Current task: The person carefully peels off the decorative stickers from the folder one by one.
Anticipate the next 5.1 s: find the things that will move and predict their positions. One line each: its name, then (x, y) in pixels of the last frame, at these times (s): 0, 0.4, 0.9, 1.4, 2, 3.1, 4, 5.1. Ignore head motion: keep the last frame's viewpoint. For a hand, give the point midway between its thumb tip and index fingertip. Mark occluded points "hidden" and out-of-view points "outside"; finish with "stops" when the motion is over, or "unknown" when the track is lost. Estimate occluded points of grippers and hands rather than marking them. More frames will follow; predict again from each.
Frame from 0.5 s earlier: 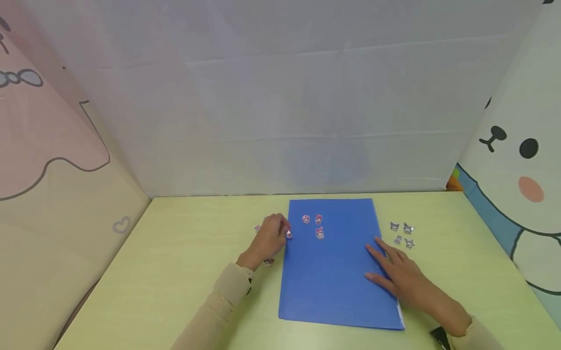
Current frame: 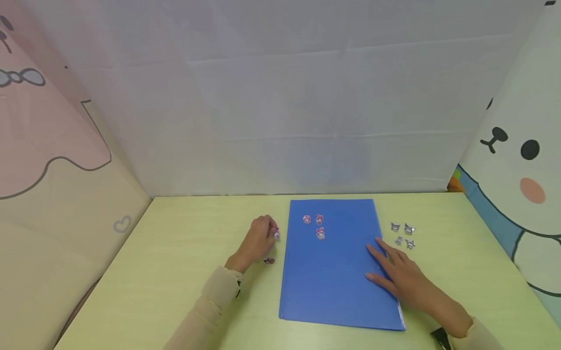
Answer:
pink cartoon sticker: (277, 235) (266, 236) (255, 237) (249, 241) (251, 241) hidden (250, 239) (250, 239)
left hand: (274, 230) (264, 232) (253, 233) (249, 236) (251, 234) (277, 226) (300, 225) (320, 233)

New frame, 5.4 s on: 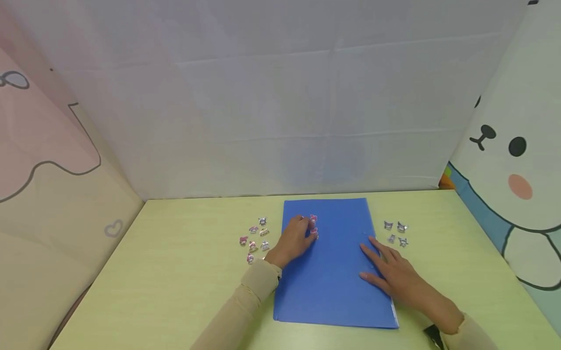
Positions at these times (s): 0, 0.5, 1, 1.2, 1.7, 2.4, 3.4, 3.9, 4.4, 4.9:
pink cartoon sticker: (315, 233) (314, 233) (315, 234) (315, 235) (315, 234) (306, 233) (282, 234) (270, 236) (258, 239) (249, 243)
left hand: (314, 233) (313, 232) (312, 230) (312, 230) (313, 231) (303, 229) (279, 231) (267, 232) (255, 236) (246, 240)

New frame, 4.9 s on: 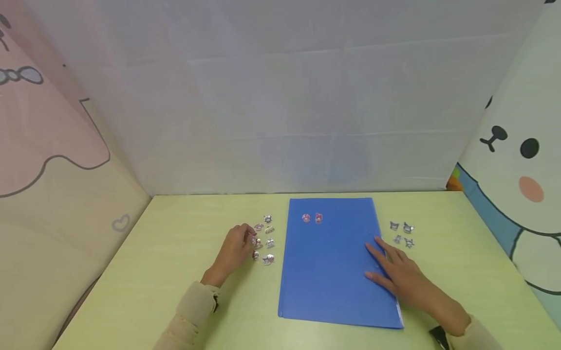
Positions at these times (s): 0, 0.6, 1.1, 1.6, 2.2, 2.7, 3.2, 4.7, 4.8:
left hand: (251, 237) (247, 242) (247, 242) (256, 233) (265, 229) (274, 226) (283, 223) (304, 217) (305, 217)

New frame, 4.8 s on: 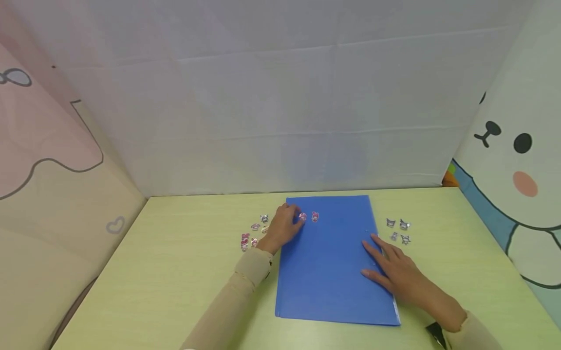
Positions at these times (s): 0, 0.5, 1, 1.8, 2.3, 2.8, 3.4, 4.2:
round pink cartoon sticker: (302, 217) (302, 217) (303, 218) (290, 224) (282, 232) (275, 239) (276, 246) (276, 246)
left hand: (301, 216) (303, 217) (301, 215) (289, 221) (280, 228) (274, 235) (277, 245) (281, 231)

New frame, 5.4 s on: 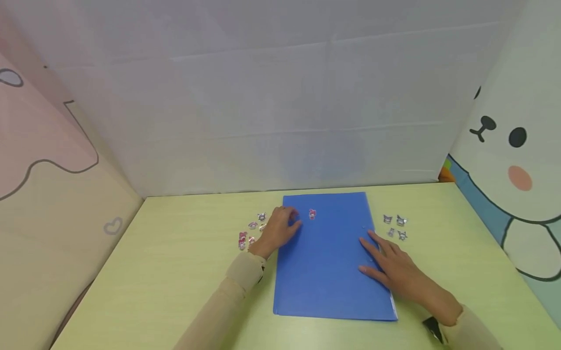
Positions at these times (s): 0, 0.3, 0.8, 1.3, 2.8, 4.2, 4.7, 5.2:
pink cartoon sticker: (312, 214) (312, 214) (312, 214) (313, 214) (306, 215) (282, 230) (273, 240) (270, 252)
left hand: (298, 219) (302, 217) (309, 214) (312, 212) (306, 212) (280, 227) (274, 236) (268, 247)

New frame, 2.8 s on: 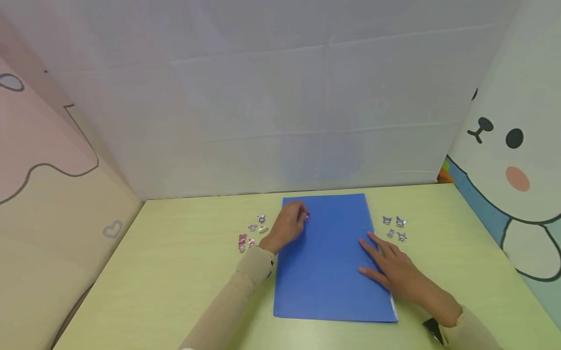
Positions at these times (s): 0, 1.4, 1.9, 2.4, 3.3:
pink cartoon sticker: (306, 217) (282, 231) (273, 242) (269, 253) (270, 266)
left hand: (305, 214) (279, 229) (273, 238) (268, 249) (270, 263)

